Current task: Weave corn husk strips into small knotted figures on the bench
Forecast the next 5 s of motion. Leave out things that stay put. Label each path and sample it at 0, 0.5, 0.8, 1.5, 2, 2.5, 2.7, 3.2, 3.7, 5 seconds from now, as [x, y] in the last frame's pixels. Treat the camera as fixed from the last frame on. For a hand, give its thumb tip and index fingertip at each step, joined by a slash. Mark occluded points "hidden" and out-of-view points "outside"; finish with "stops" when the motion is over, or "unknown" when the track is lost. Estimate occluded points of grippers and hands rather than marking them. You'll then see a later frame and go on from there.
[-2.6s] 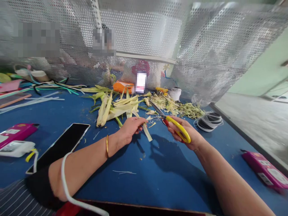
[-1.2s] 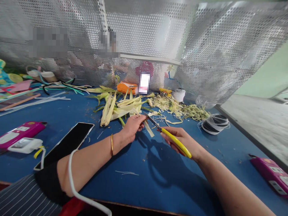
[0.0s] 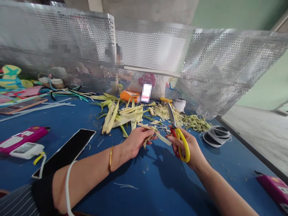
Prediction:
scissors with yellow and red handles: [176, 132] [174, 134] [174, 134] [175, 135] [173, 136] [171, 137] [172, 137] [178, 133] [174, 158] [174, 151]
knotted corn husk figure: [154, 132] [154, 135] [155, 136] [152, 130] [155, 137] [161, 147] [162, 147] [158, 136] [145, 124] [148, 125]
left hand: [157, 132]/[156, 132] [158, 135]/[157, 134] [157, 133]/[156, 133] [153, 127]/[150, 126] [158, 135]/[155, 134] [164, 146]/[161, 141] [166, 147]/[163, 144] [161, 138]/[160, 139] [146, 119]/[146, 122] [149, 122]/[150, 124]
right hand: [167, 137]/[169, 128] [166, 140]/[168, 130] [166, 138]/[169, 129] [166, 138]/[169, 129] [164, 140]/[168, 130] [163, 144]/[165, 134] [165, 144]/[166, 133] [170, 140]/[172, 128] [167, 168]/[165, 153] [167, 155]/[165, 143]

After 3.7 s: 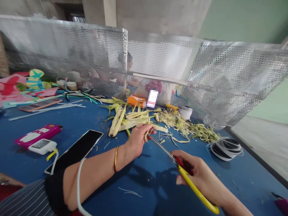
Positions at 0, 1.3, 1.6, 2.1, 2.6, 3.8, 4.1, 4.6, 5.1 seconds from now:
scissors with yellow and red handles: [180, 167] [181, 160] [181, 159] [184, 155] [182, 157] [182, 158] [182, 159] [184, 152] [177, 156]
knotted corn husk figure: [152, 129] [155, 131] [155, 131] [156, 128] [158, 129] [159, 131] [160, 132] [161, 133] [161, 135]
left hand: [153, 125]/[153, 127] [156, 128]/[157, 130] [156, 128]/[157, 130] [156, 127]/[157, 129] [159, 133]/[159, 135] [160, 136]/[160, 138] [160, 137]/[160, 138] [160, 133]/[161, 136] [164, 138]/[164, 137]
right hand: [173, 177]/[171, 161] [173, 163]/[171, 151] [173, 162]/[171, 152] [175, 157]/[174, 146] [175, 160]/[175, 144] [175, 160]/[174, 150] [176, 161]/[174, 151] [178, 152]/[180, 145] [180, 154]/[179, 150]

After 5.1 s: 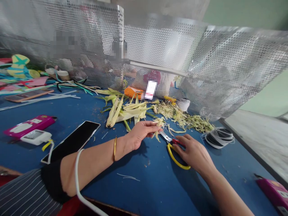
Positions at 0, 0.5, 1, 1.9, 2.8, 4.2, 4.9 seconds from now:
scissors with yellow and red handles: [173, 145] [172, 154] stops
knotted corn husk figure: [158, 125] [165, 129] [161, 131] [163, 132] [164, 132] [161, 133] [161, 133]
left hand: [162, 128]/[161, 127] [162, 135]/[160, 129] [162, 136]/[161, 139] [163, 136]/[162, 140] [167, 136]/[164, 141] [163, 132]/[160, 131] [163, 131]/[162, 131]
right hand: [176, 143]/[175, 140] [171, 134]/[169, 135] [163, 129]/[166, 134] [164, 131]/[167, 137] [166, 131]/[168, 138] [161, 138]/[160, 143] [160, 135]/[162, 141]

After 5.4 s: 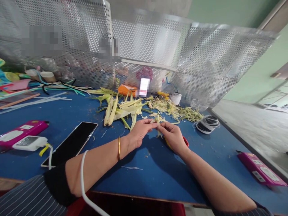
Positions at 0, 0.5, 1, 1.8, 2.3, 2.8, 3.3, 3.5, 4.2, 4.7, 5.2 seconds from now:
left hand: [160, 124]/[159, 124] [159, 123]/[159, 121] [160, 123]/[159, 122] [160, 123]/[158, 122] [162, 125]/[160, 124] [160, 123]/[159, 122] [157, 121]/[156, 120] [157, 120]/[156, 119] [160, 123]/[160, 123] stops
right hand: [158, 126]/[160, 131] [162, 130]/[162, 116] [161, 130]/[159, 118] [164, 124]/[166, 113] [161, 129]/[157, 117] [178, 122]/[170, 111] [167, 136]/[156, 128] [160, 126]/[159, 128] [173, 117]/[172, 121] [174, 116]/[172, 120] [171, 118]/[171, 123]

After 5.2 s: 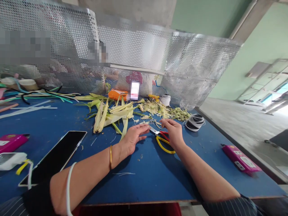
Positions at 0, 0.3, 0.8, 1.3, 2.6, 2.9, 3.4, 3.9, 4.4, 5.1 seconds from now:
knotted corn husk figure: hidden [149, 121] [147, 122] [147, 123] [147, 128] [147, 128] [147, 128] [148, 128] [149, 130] [146, 128]
right hand: [161, 120]/[161, 125] [150, 127]/[151, 133] [148, 130]/[149, 135] [147, 131]/[149, 137] [147, 132]/[148, 137] [147, 132]/[149, 138] [147, 132]/[150, 139] [148, 131]/[148, 134] [148, 130]/[148, 134] [151, 129]/[150, 130]

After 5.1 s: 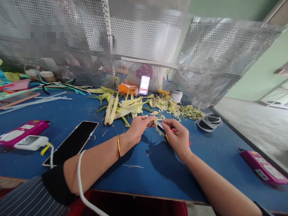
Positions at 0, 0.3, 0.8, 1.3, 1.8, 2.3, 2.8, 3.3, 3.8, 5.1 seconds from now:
knotted corn husk figure: [156, 123] [155, 122] [157, 122] [164, 119] [161, 119] [161, 120] hidden hidden hidden hidden
long corn husk strip: [134, 115] [134, 115] [134, 115] [134, 115] [134, 115] [134, 115] [134, 115] [134, 115] [134, 115] [126, 133]
left hand: [156, 116]/[154, 121] [157, 114]/[155, 121] [159, 119]/[157, 120] [155, 109]/[158, 119] [160, 117]/[158, 121] [156, 113]/[156, 119] [148, 115]/[150, 119] [154, 123]/[155, 126] [156, 127]/[156, 130] [139, 112]/[141, 115]
right hand: [161, 125]/[160, 126] [156, 128]/[159, 134] [156, 128]/[157, 130] [163, 123]/[162, 124] [160, 125]/[160, 126] [158, 127]/[161, 131] [173, 115]/[170, 118] [152, 144]/[151, 141] [177, 110]/[176, 112] [161, 127]/[162, 127]

